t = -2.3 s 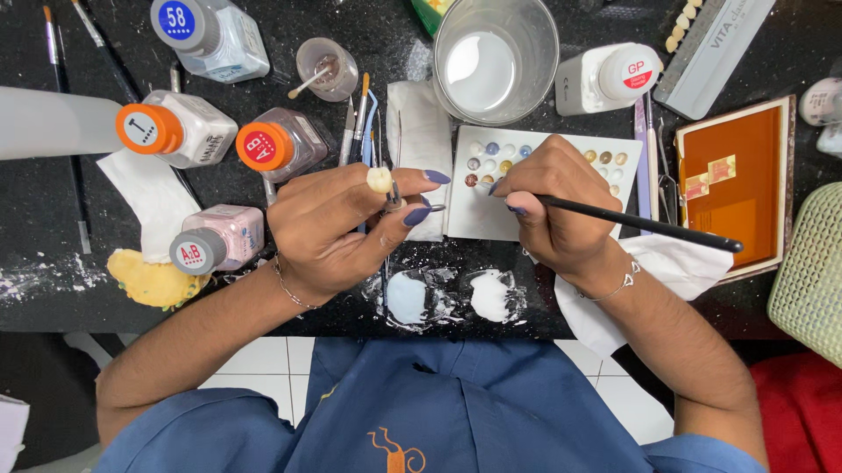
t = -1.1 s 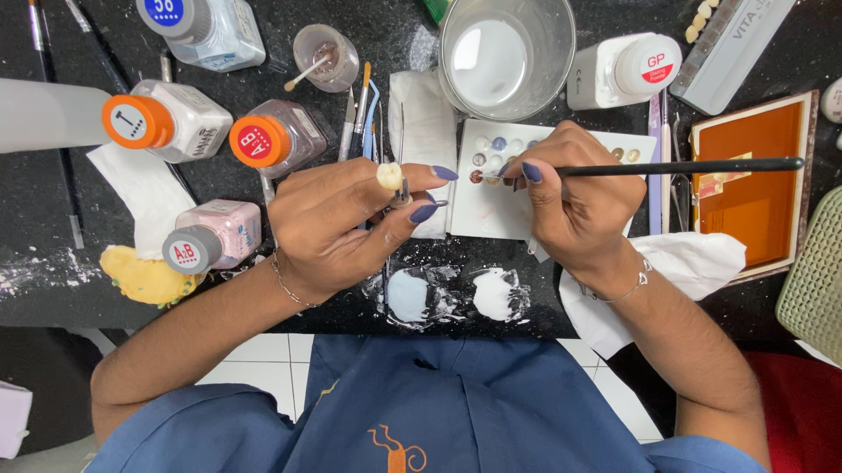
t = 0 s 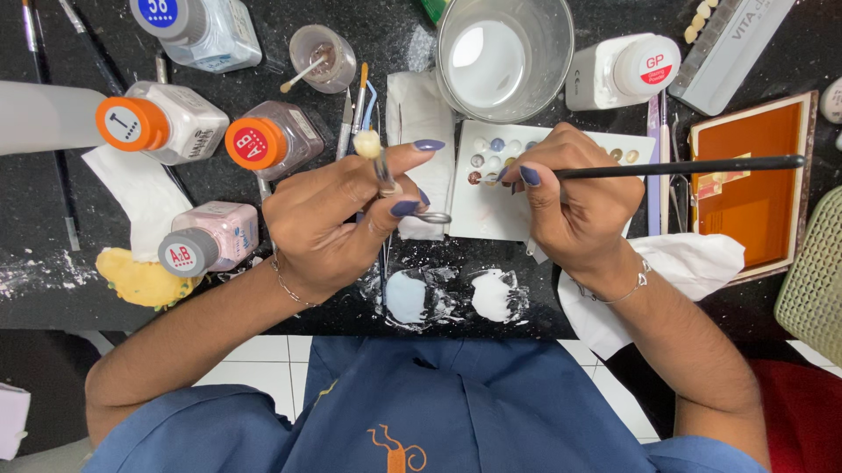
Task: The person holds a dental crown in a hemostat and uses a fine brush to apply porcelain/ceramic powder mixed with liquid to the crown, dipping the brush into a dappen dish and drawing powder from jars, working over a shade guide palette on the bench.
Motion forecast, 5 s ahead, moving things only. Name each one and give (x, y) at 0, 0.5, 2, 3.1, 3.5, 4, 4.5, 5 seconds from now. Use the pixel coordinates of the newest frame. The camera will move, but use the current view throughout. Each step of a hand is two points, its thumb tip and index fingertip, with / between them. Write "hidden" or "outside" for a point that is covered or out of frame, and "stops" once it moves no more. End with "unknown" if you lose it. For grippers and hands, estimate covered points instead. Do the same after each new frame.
metal hemostat with dental crown: (385, 179) (390, 186) (463, 256) (434, 228) (441, 188) (422, 207) (424, 215) (447, 217)
fine black-handled brush: (645, 169) (701, 173) (705, 330) (736, 277) (674, 185) (682, 248) (497, 347) (497, 344)
left hand: (413, 194)/(410, 173) (398, 202)/(415, 149) (465, 245)/(476, 229) (449, 224)/(455, 233) (444, 190)/(452, 207) (426, 160)/(477, 189) (419, 169)/(444, 214) (455, 248)/(483, 237)
right hand: (524, 160)/(515, 169) (685, 188)/(622, 190) (645, 320)/(608, 297) (661, 249)/(654, 241) (571, 200)/(567, 184) (564, 206)/(557, 190) (465, 376)/(497, 352) (463, 311)/(500, 356)

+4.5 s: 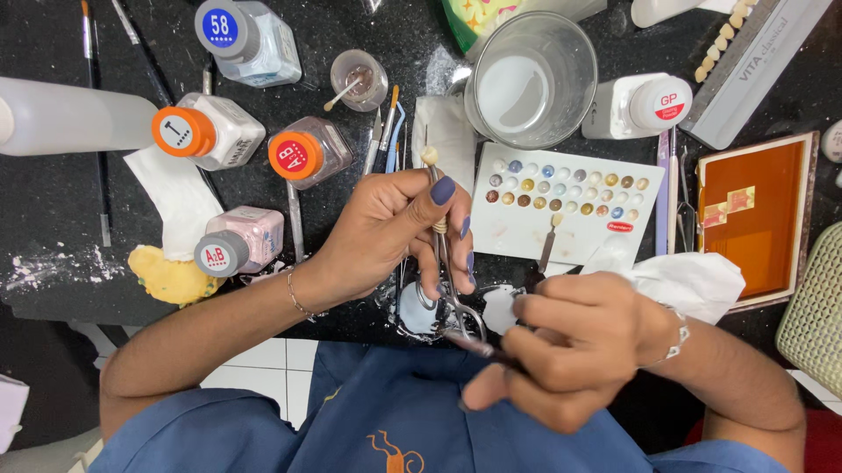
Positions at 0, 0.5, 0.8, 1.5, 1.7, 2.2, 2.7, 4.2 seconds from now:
metal hemostat with dental crown: (439, 229) (462, 232) (418, 218) (386, 210) (387, 206) (407, 197) (429, 214) (523, 245)
fine black-handled brush: (507, 360) (506, 358) (607, 334) (673, 213) (657, 202) (656, 198) (678, 246) (756, 305)
left hand: (438, 185)/(458, 229) (470, 262)/(496, 253) (436, 233)/(449, 249) (409, 236)/(427, 232) (406, 232)/(427, 230) (396, 204)/(453, 210) (424, 224)/(474, 218) (513, 256)/(554, 245)
right hand: (474, 387)/(507, 364) (473, 324)/(510, 369) (558, 339)/(577, 349) (541, 199)/(551, 196) (537, 192)/(545, 192) (533, 186)/(540, 188) (616, 236)/(611, 221) (739, 323)/(633, 262)

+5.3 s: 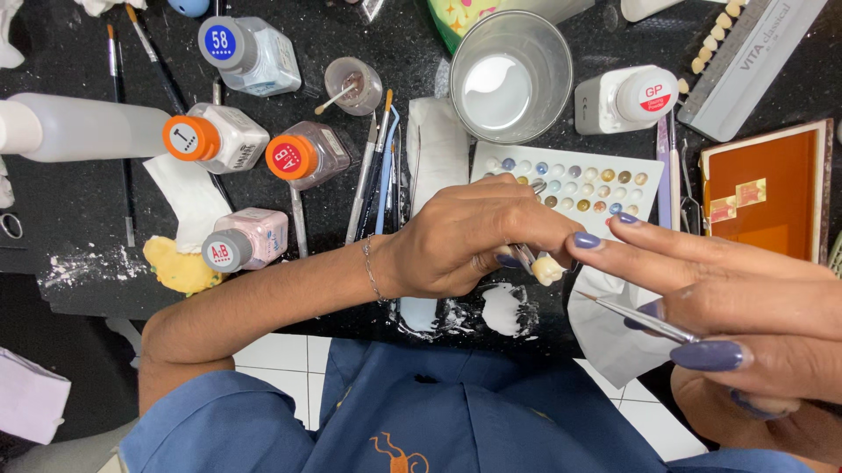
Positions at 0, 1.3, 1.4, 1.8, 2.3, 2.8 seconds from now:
fine black-handled brush: (724, 352) (690, 353) (689, 354) (688, 353) (691, 356) (694, 361)
right hand: (678, 369)/(710, 359) (656, 342)/(662, 358) (659, 337)/(661, 356) (649, 344)/(664, 365) (657, 349)/(654, 359) (654, 359)/(645, 349)

